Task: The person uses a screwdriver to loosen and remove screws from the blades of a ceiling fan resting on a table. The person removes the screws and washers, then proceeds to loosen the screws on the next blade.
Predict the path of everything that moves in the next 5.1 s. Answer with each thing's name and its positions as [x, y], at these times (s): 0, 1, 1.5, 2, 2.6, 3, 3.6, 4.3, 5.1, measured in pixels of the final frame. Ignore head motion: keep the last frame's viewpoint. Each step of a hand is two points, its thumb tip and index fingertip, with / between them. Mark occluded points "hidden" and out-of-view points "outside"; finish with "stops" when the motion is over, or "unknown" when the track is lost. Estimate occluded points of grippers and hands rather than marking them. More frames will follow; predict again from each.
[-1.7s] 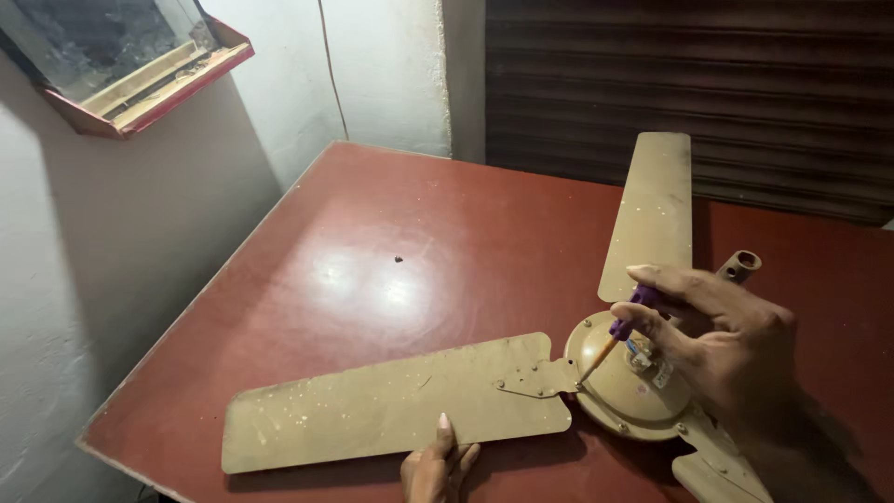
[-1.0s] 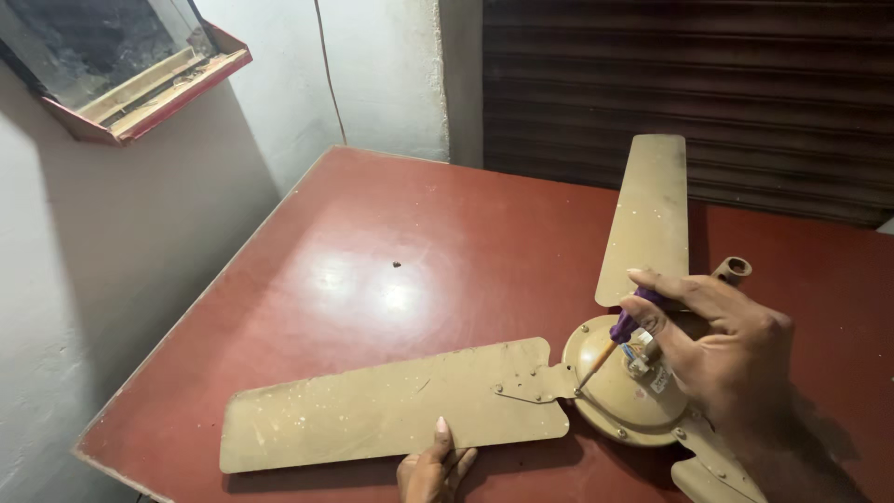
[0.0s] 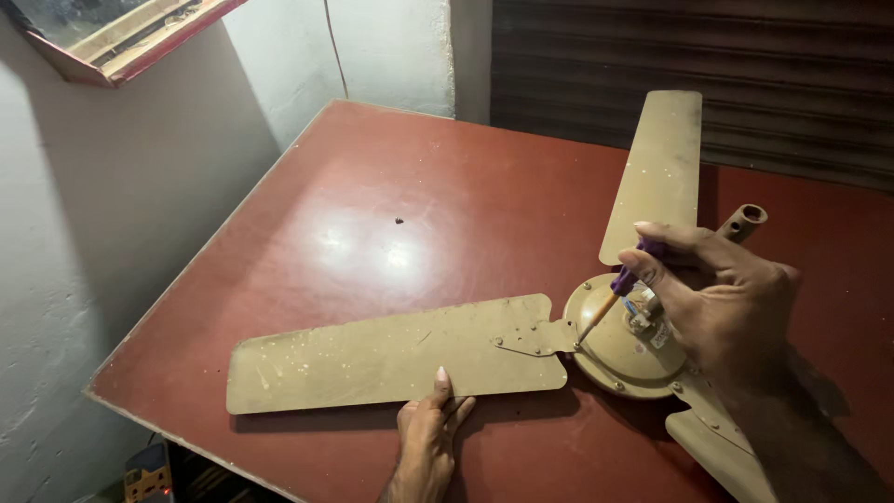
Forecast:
right hand: [637, 253]/[646, 232] [635, 250]/[646, 231] [638, 255]/[645, 231] [644, 259]/[655, 232] [643, 263]/[653, 236] [644, 262]/[654, 236] [624, 261]/[639, 235] [614, 264]/[632, 238] [623, 251]/[634, 238]

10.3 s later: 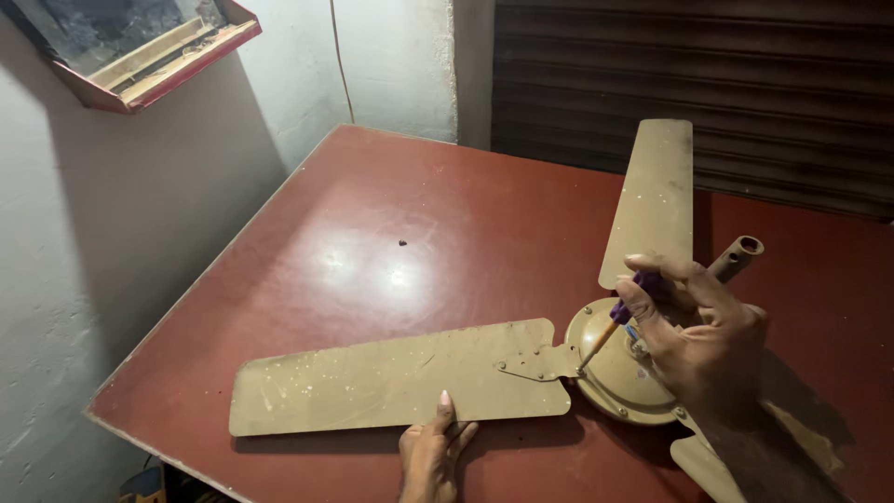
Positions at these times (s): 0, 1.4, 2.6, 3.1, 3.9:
right hand: [630, 286]/[639, 264] [624, 287]/[641, 269] [628, 276]/[637, 261] [633, 256]/[644, 246] [638, 251]/[649, 248]

